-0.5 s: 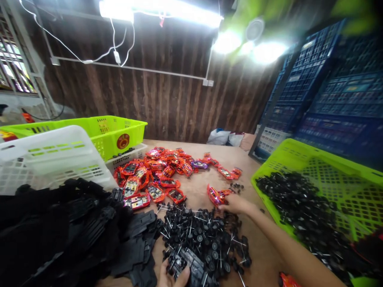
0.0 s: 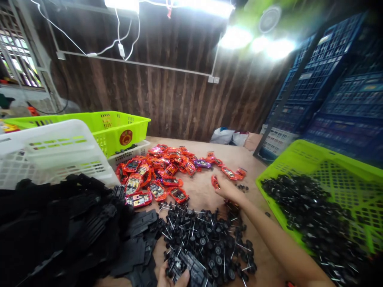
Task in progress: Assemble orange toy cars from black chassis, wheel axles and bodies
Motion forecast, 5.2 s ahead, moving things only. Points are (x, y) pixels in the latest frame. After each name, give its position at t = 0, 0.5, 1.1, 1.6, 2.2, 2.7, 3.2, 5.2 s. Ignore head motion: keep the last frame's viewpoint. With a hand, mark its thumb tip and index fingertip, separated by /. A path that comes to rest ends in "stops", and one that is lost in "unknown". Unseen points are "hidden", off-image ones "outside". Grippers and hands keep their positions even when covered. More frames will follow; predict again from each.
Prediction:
black car chassis: hidden hidden (185, 259) hidden hidden outside (182, 286) outside
orange car body: (229, 173) (229, 173) (229, 173) (229, 173) (229, 173) (224, 177) outside hidden
orange car body: (215, 183) (199, 202) stops
purple car body: (202, 164) (202, 164) (198, 185) (228, 181) (256, 177) stops
right hand: (215, 191)/(213, 181) (198, 167)/(200, 164) (196, 177)/(198, 174) unknown

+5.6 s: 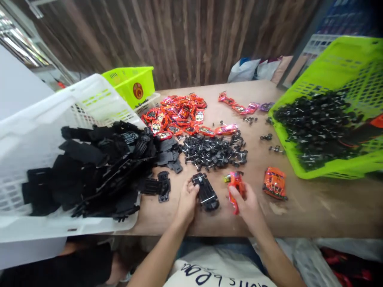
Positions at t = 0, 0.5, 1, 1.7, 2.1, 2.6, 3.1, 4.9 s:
black car chassis: (205, 192) (205, 197) (210, 196) (205, 204) (207, 201) (209, 198) (209, 198) (213, 196)
orange car body: (236, 189) (234, 194) (218, 195) (216, 207) (209, 201) (211, 204) (211, 204) hidden
left hand: (202, 185)/(195, 178) (201, 190)/(194, 183) (209, 192)/(208, 185) (214, 207)/(208, 192) (204, 197)/(198, 183) (208, 197)/(206, 189) (208, 196)/(207, 193) (209, 192)/(206, 187)
right hand: (231, 187)/(232, 185) (223, 195)/(228, 187) (211, 198)/(222, 185) (215, 198)/(214, 191) (211, 204)/(207, 197) (214, 203)/(214, 196) (213, 200)/(213, 198) unknown

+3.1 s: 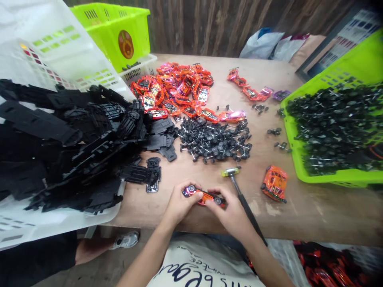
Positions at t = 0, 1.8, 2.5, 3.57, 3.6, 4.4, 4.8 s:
black car chassis: (204, 195) (208, 191) (218, 204) hidden hidden hidden hidden
orange car body: (204, 198) hidden (217, 196) (255, 188) stops
small hammer with black handle: (243, 201) hidden (232, 196) stops
black car chassis: (153, 174) (153, 174) (153, 174) (169, 170) (169, 172) (183, 181) (181, 188)
wheel axle with black wheels: (282, 146) (282, 146) (282, 146) (278, 147) (277, 148) (291, 174) (302, 194)
left hand: (204, 194)/(202, 189) (204, 187)/(201, 180) (209, 204)/(219, 192) (163, 160)/(161, 158) (165, 161)/(163, 158) (187, 179)/(180, 171) (188, 182)/(180, 176)

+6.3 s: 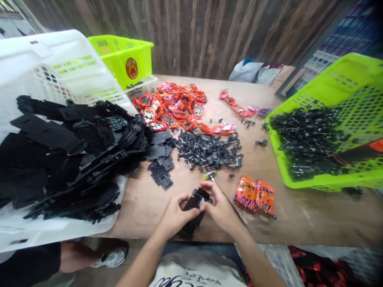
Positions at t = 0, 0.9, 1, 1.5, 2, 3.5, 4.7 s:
orange car body: (205, 128) (205, 128) (205, 128) (205, 128) (205, 155) (208, 198) (201, 199)
black car chassis: (194, 209) (192, 187) (193, 188) (187, 186) (165, 193) (198, 199) hidden
wheel axle with black wheels: (202, 199) (182, 183) (182, 184) (175, 181) (155, 184) hidden hidden
left hand: (201, 206)/(194, 205) (194, 184)/(186, 182) (194, 184)/(186, 183) (188, 181)/(180, 178) (167, 183)/(161, 179) (198, 200)/(199, 188) (198, 206)/(192, 189)
right hand: (207, 195)/(206, 182) (204, 203)/(200, 205) (204, 202)/(199, 204) (211, 145)/(209, 142) (206, 151)/(202, 149) (202, 206)/(213, 186) (206, 208)/(205, 193)

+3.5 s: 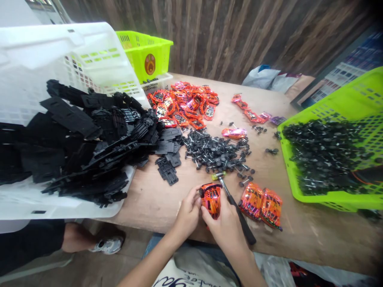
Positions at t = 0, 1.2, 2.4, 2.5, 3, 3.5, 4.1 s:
orange car body: (211, 199) (205, 199) (208, 208) (209, 208) (208, 201) (203, 198) hidden
small hammer with black handle: (236, 207) (236, 207) (236, 207) (236, 207) (236, 207) (236, 207) (251, 221)
black car chassis: (204, 198) hidden hidden hidden (207, 206) (207, 209) (200, 198)
left hand: (203, 199)/(204, 187) (204, 204)/(198, 187) (200, 196)/(203, 196) (203, 200)/(206, 195) (208, 204)/(207, 200) (211, 205)/(206, 200) (196, 192)/(194, 185)
right hand: (206, 206)/(219, 187) (211, 208)/(211, 193) (211, 213)/(209, 199) (208, 218)/(210, 199) (216, 210)/(213, 204) (222, 195)/(217, 204) (250, 238)/(242, 242)

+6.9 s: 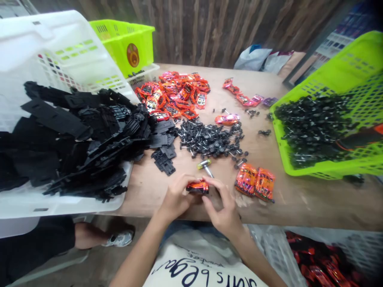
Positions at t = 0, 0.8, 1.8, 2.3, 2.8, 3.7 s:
orange car body: (246, 179) (261, 169) stops
orange car body: (198, 187) (285, 167) (268, 150) stops
black car chassis: hidden hidden (161, 136) (188, 167) (177, 173) (195, 189)
wheel axle with black wheels: hidden hidden hidden (211, 174) (200, 190) (202, 182)
orange toy car: (264, 184) (281, 188) (279, 180) (277, 175) stops
left hand: (196, 189)/(199, 183) (280, 191)/(269, 175) (148, 141)/(151, 137) (178, 148)/(182, 152) (176, 156)/(183, 160) (198, 190)/(200, 189)
right hand: (206, 196)/(205, 181) (269, 191)/(271, 181) unknown

